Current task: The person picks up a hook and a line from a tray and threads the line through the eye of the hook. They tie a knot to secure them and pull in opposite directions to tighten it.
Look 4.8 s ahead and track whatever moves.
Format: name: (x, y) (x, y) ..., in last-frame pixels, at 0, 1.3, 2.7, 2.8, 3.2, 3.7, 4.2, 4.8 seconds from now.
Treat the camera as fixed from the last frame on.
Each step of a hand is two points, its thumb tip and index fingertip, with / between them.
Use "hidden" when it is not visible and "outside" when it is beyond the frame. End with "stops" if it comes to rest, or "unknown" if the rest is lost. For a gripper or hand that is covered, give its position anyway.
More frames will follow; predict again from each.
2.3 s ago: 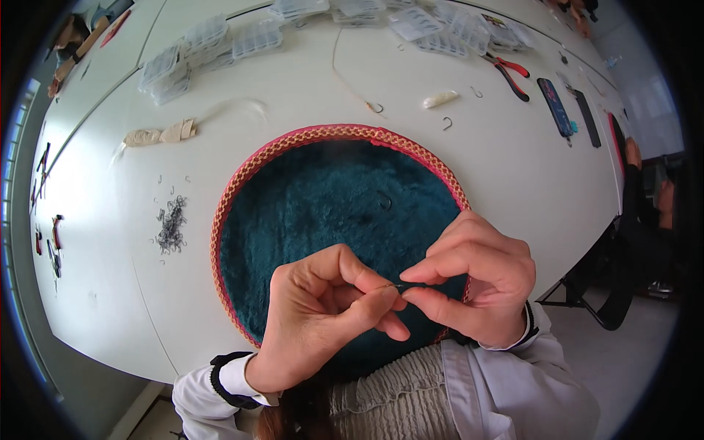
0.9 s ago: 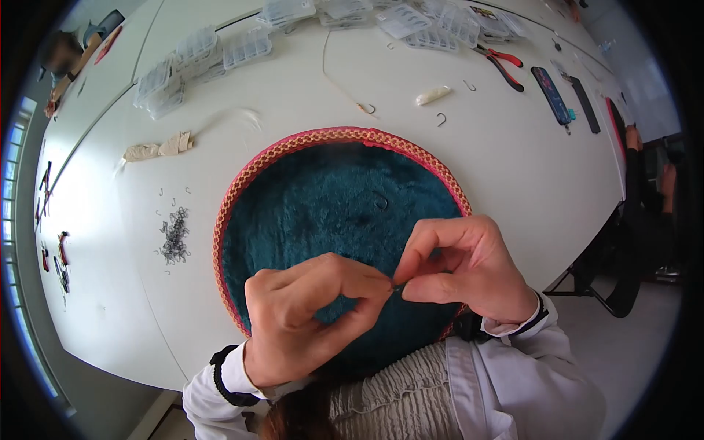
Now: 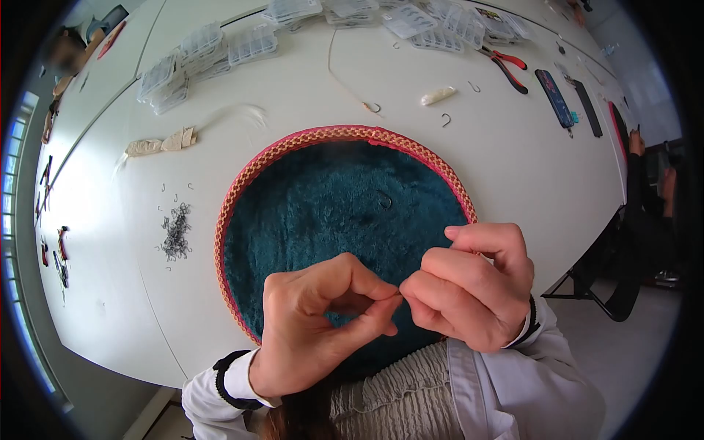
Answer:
small dark fishing hook: (398, 291) (435, 332) hidden hidden (431, 268) stops
left hand: (390, 305)/(379, 303) (414, 345)/(405, 349) (427, 287)/(415, 276) (423, 286)/(414, 278) (417, 278)/(412, 272) (427, 291)/(422, 281) (427, 287)/(414, 279) (424, 297)/(415, 288)
right hand: (418, 286)/(419, 280) (446, 329)/(447, 319) (427, 271)/(446, 268) (426, 268)/(446, 265) (435, 268)/(450, 259) (447, 273)/(439, 273) (446, 268)/(435, 271) (439, 275)/(421, 281)

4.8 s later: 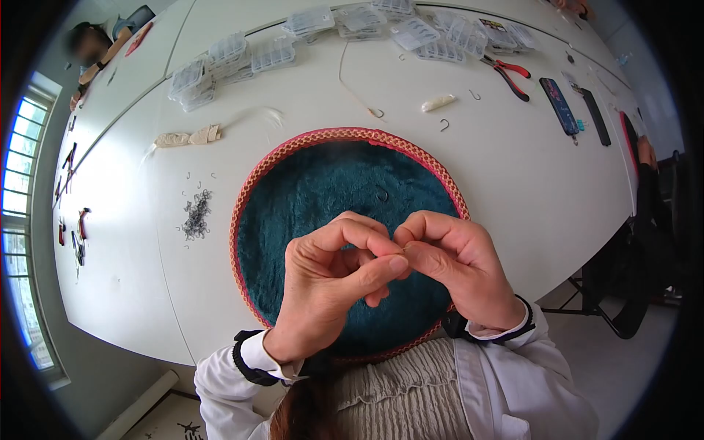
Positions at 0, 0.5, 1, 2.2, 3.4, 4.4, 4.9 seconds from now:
small dark fishing hook: (402, 245) (401, 248) (403, 252) (400, 250) (397, 245) (394, 258) (399, 262)
left hand: (396, 266)/(389, 257) (393, 252)/(382, 244) (390, 256)/(386, 251) (389, 257)/(384, 252) (389, 255)/(383, 249) (375, 262)/(351, 232) (380, 270)/(348, 226)
right hand: (409, 247)/(397, 255) (413, 238)/(397, 251) (415, 248)/(410, 249) (411, 244)/(398, 250) (406, 244)/(399, 243) (414, 258)/(415, 248) (410, 260)/(408, 253)

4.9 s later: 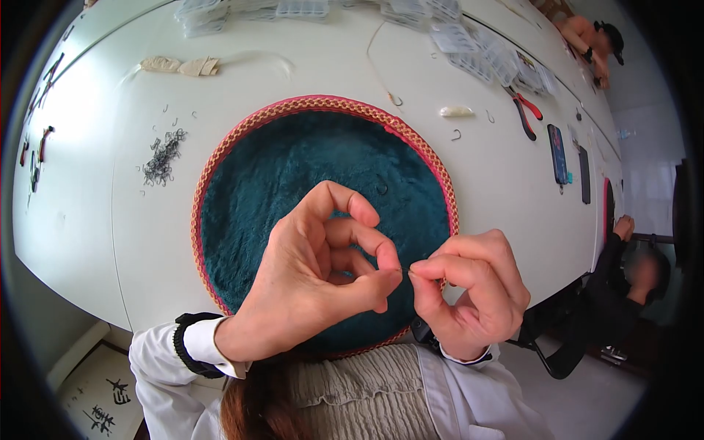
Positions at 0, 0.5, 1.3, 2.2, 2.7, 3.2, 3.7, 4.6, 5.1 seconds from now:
small dark fishing hook: (409, 272) (406, 272) (405, 275) (396, 281) (390, 285) (389, 276) (392, 283) (382, 287) (383, 278)
thin clear fishing line: hidden hidden (401, 276) hidden hidden (385, 277) (397, 283) (393, 279) (390, 277)
left hand: (393, 278)/(364, 219) (388, 277)/(353, 216) (391, 284)/(347, 214) (380, 296)/(384, 249) (368, 284)/(362, 192) (378, 279)/(347, 195) (378, 286)/(346, 202) (376, 290)/(325, 231) (369, 286)/(314, 219)
right hand: (417, 270)/(428, 265) (420, 267)/(425, 265) (420, 276)/(422, 269) (401, 300)/(402, 294) (405, 290)/(394, 281) (414, 280)/(426, 269) (412, 280)/(422, 270) (398, 283)/(400, 288) (401, 281)/(408, 265)

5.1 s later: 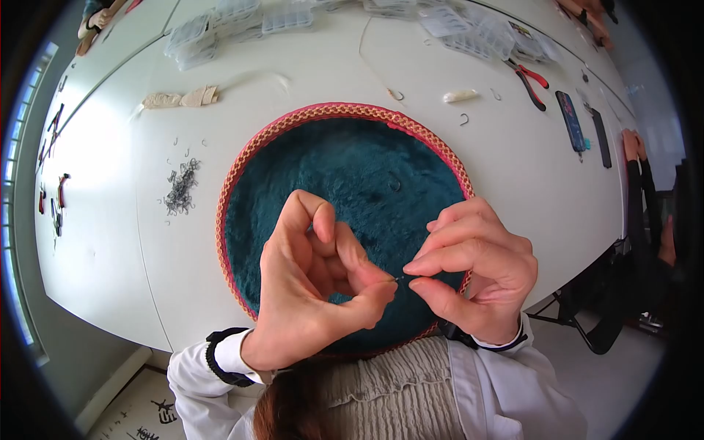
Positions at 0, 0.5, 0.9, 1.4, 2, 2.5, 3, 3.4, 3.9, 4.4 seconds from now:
thin clear fishing line: (404, 276) (407, 283) (411, 275) hidden hidden (399, 279) (395, 281) (391, 282) (387, 283) (381, 275)
left hand: (385, 287)/(323, 230) (392, 293)/(329, 230) (396, 288)/(333, 225) (393, 289)/(333, 229) (380, 283)/(370, 278) (369, 282)/(346, 236) (374, 289)/(374, 259) (366, 295)/(379, 288) (363, 281)/(362, 238) (352, 288)/(339, 212)
right hand: (417, 279)/(420, 263) (416, 282)/(419, 268) (417, 272)/(424, 262) (421, 276)/(426, 269) (412, 286)/(416, 275) (409, 281)/(413, 271) (408, 288)/(402, 282) (406, 293)/(389, 286) (407, 275)/(382, 274) (403, 255)/(382, 258)

